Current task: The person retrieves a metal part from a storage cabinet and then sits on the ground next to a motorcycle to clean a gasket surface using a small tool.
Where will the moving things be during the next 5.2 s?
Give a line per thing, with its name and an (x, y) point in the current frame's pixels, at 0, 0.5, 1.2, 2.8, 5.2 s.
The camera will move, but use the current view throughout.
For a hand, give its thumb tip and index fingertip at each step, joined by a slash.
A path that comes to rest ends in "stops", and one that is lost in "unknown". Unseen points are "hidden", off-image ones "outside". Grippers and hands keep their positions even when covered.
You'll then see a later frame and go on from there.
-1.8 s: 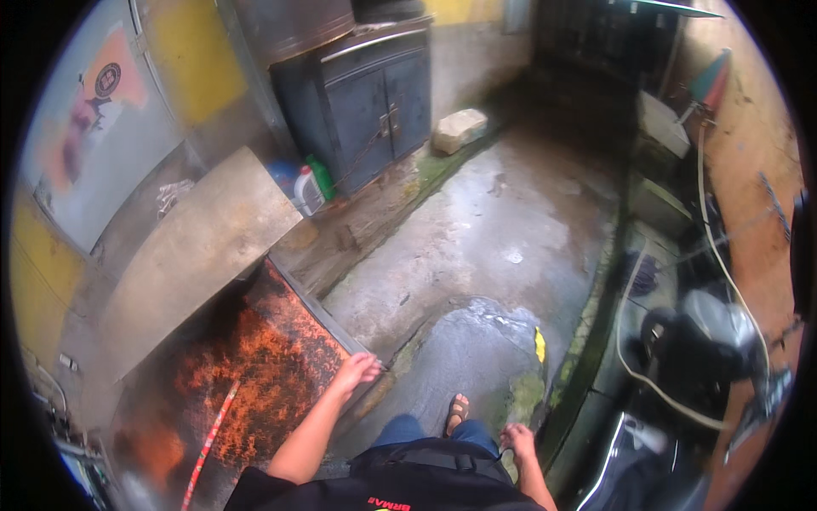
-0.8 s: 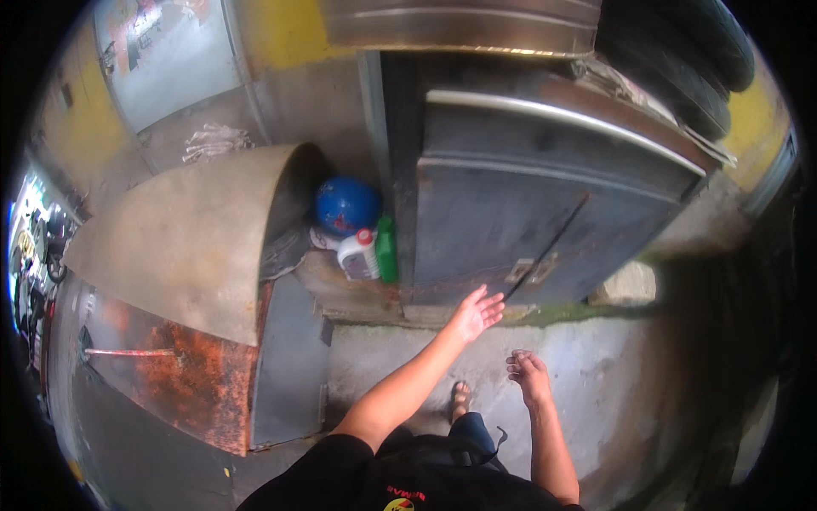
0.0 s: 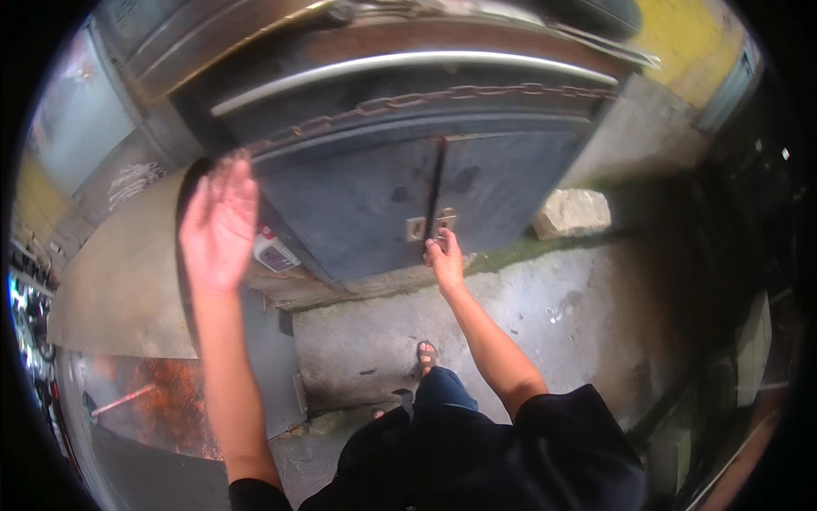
rusty metal chain: (421, 98) (436, 84) (393, 99) (261, 103) hidden
gray metal cabinet door: (504, 192) (574, 229) (591, 231) stops
gray metal cabinet door: (351, 211) (351, 211) (319, 246) (261, 301) (261, 301)
left hand: (204, 182)/(224, 162) (193, 167)/(224, 137) (181, 200)/(210, 184) (195, 205)/(185, 176) unknown
right hand: (429, 242)/(438, 230) (520, 322)/(523, 318) (392, 291)/(405, 278) (433, 197)/(437, 201) (395, 209)/(395, 204)

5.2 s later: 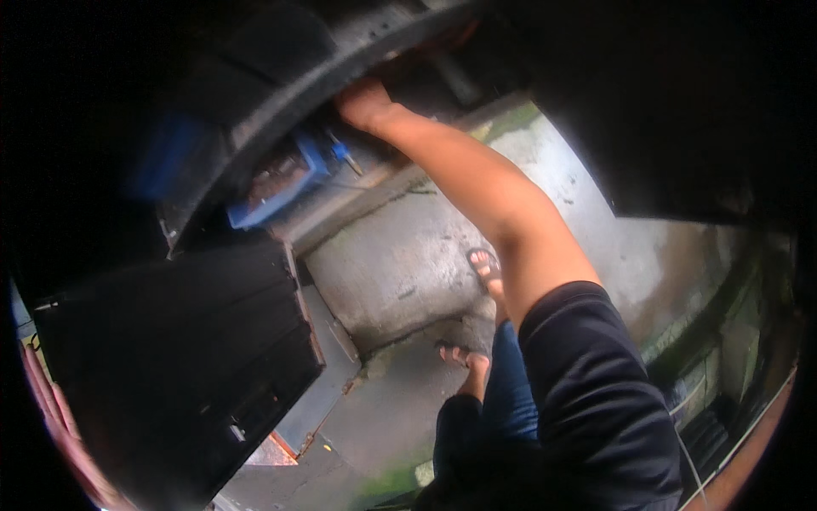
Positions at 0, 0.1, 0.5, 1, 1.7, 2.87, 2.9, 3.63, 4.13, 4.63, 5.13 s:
dirty angular plate: hidden hidden hidden hidden (333, 179) (409, 168) (410, 167) (413, 143) (487, 139) stops
dark orange-rimmed bowl: (447, 32) (447, 32) (447, 32) (447, 32) (447, 32) (447, 32) (447, 32) (447, 32) (447, 32) (370, 89) (341, 112)
right hand: (333, 106)/(334, 97) (331, 104)/(331, 95) (351, 108)/(351, 103) (364, 104)/(359, 103) (463, 112)/(465, 95) (459, 177)/(458, 170) (460, 176)/(459, 170) (416, 116)/(435, 106) (440, 82)/(454, 67) (377, 136)/(377, 125) (388, 116)/(405, 96)

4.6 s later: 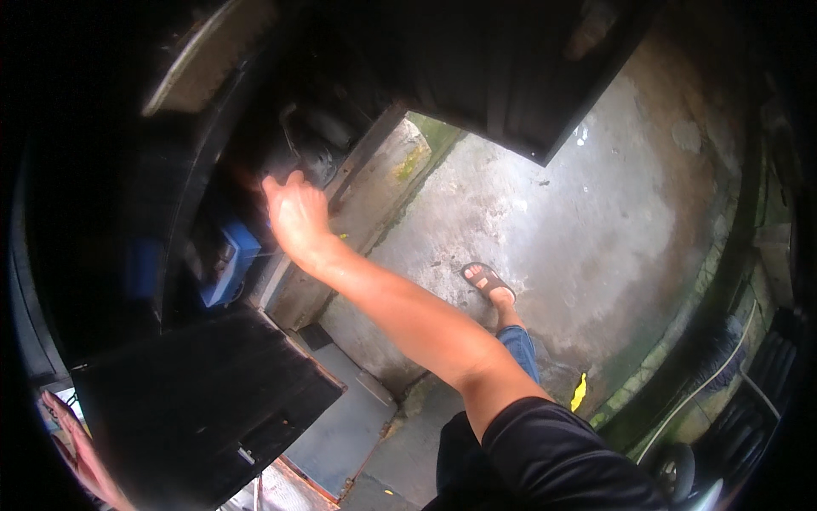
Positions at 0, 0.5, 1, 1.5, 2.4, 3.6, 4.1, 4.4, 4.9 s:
rusty metal chain: hidden hidden (40, 187) (32, 297) hidden (268, 140) stops
gray metal cabinet door: (511, 64) (511, 64) (511, 64) (511, 64) (511, 64) (511, 64) (511, 64) outside hidden
gray metal cabinet door: (204, 402) (204, 402) (204, 402) (197, 417) (192, 397) (199, 134) stops
dirty angular plate: (306, 156) (306, 156) (306, 156) (245, 210) (257, 202) (241, 326) (284, 441) outside outside
dark orange-rimmed bowl: (255, 166) (255, 189) (276, 182) (276, 182) (276, 182) hidden hidden hidden hidden
right hand: (281, 198)/(278, 189) (281, 180)/(288, 158) (333, 173)/(343, 141) (333, 167)/(336, 162) (439, 156)/(439, 159) (439, 250)/(438, 250) (574, 63)/(584, 58) (456, 78)/(460, 67) (365, 101)/(375, 100)

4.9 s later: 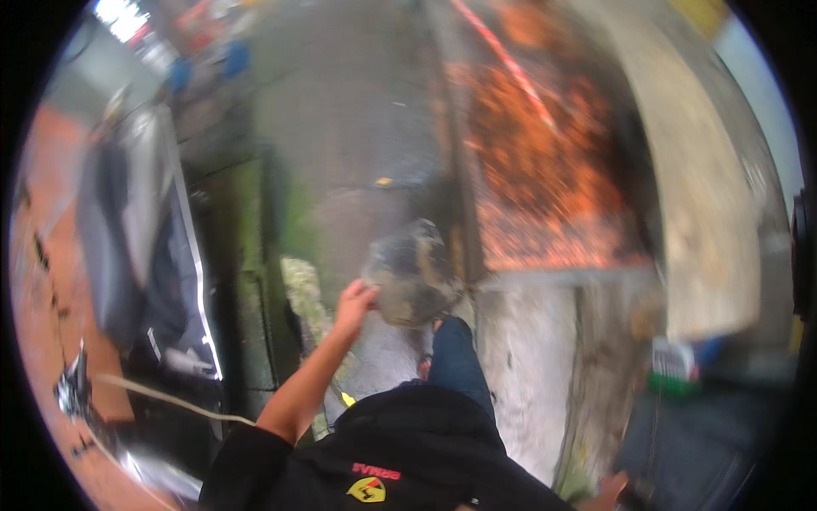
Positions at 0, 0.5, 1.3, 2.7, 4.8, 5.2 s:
dirty angular plate: (412, 275) (357, 180) (279, 55) outside outside outside
left hand: (374, 290)/(377, 287) (335, 204)/(338, 202) (267, 68)/(264, 75) outside outside outside
right hand: (626, 466)/(622, 465) (392, 177)/(395, 163) (291, 51)/(294, 51) outside outside outside

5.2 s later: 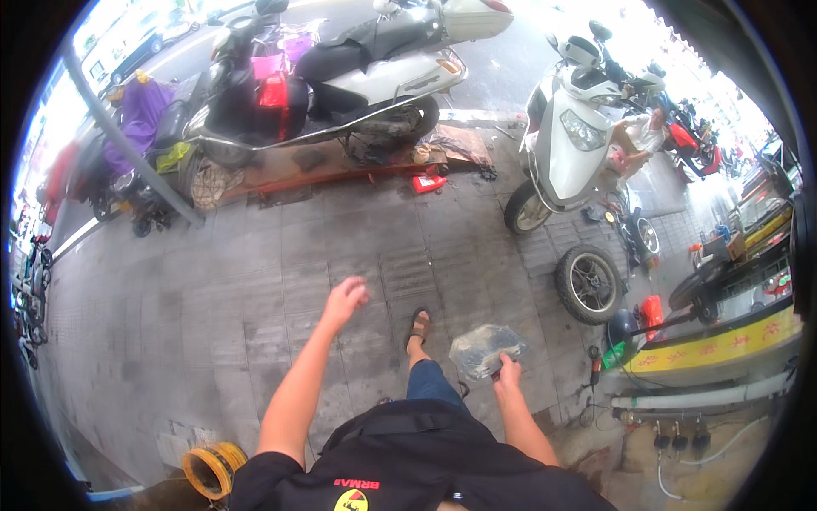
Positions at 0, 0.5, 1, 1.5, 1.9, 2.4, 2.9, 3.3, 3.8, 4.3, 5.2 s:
dirty angular plate: (488, 350) (472, 239) (440, 206) (419, 203) (421, 208) (423, 201) (428, 207) (427, 207) (424, 207) (419, 211) (444, 282)
thin black gasket: hidden hidden hidden hidden hidden hidden hidden hidden hidden (423, 172) (530, 162)
left hand: (363, 291)/(364, 285) (315, 350)/(315, 351) (361, 176)/(358, 179) (376, 168)/(371, 163) (371, 160)/(366, 152) (369, 167)/(368, 167) (367, 166)/(366, 165) (368, 161)/(369, 159) (364, 167)/(363, 165) (414, 171)/(416, 172) (519, 165)/(521, 164)
right hand: (503, 352)/(506, 348) (486, 239)/(487, 240) (450, 209)/(451, 213) (426, 208)/(426, 213) (426, 209)/(424, 214) (431, 204)/(429, 208) (432, 205)/(429, 209) (430, 205)/(426, 209) (427, 207)/(425, 211) (418, 216)/(419, 220) (437, 284)/(437, 293)

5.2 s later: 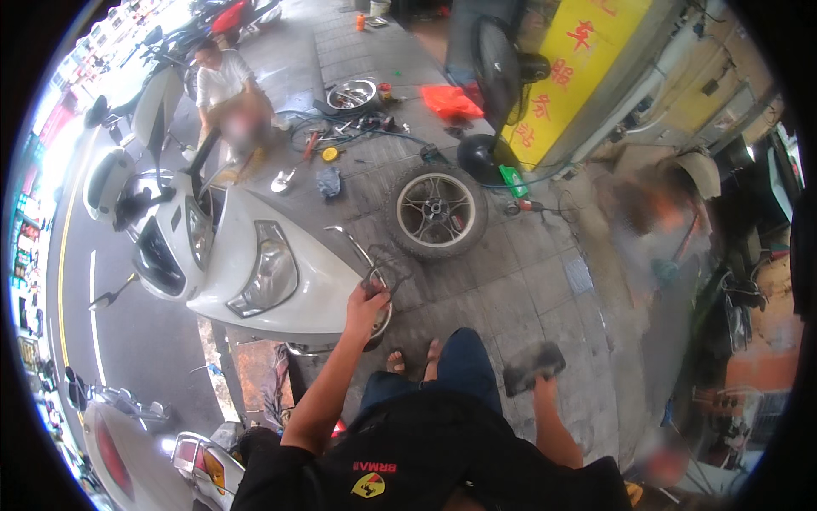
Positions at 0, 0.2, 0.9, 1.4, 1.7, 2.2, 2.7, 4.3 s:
dirty angular plate: (534, 368) (543, 387) (482, 167) (356, 85) (314, 79) (311, 89) (321, 119) (303, 163)
thin black gasket: (386, 268) (400, 221) (359, 156) (303, 137) (292, 139) (305, 142) (327, 152) (275, 163)
left hand: (397, 293)/(393, 287) (400, 245)/(396, 240) (367, 165)/(362, 167) (311, 137)/(309, 142) (297, 139)/(298, 142) (308, 137)/(311, 141) (330, 145)/(332, 148) (276, 162)/(272, 164)
right hand: (544, 378)/(548, 374) (545, 394)/(545, 395) (503, 196)/(504, 195) (394, 113)/(397, 114) (356, 94)/(358, 96) (346, 101)/(346, 104) (351, 120)/(352, 121) (340, 180)/(336, 182)

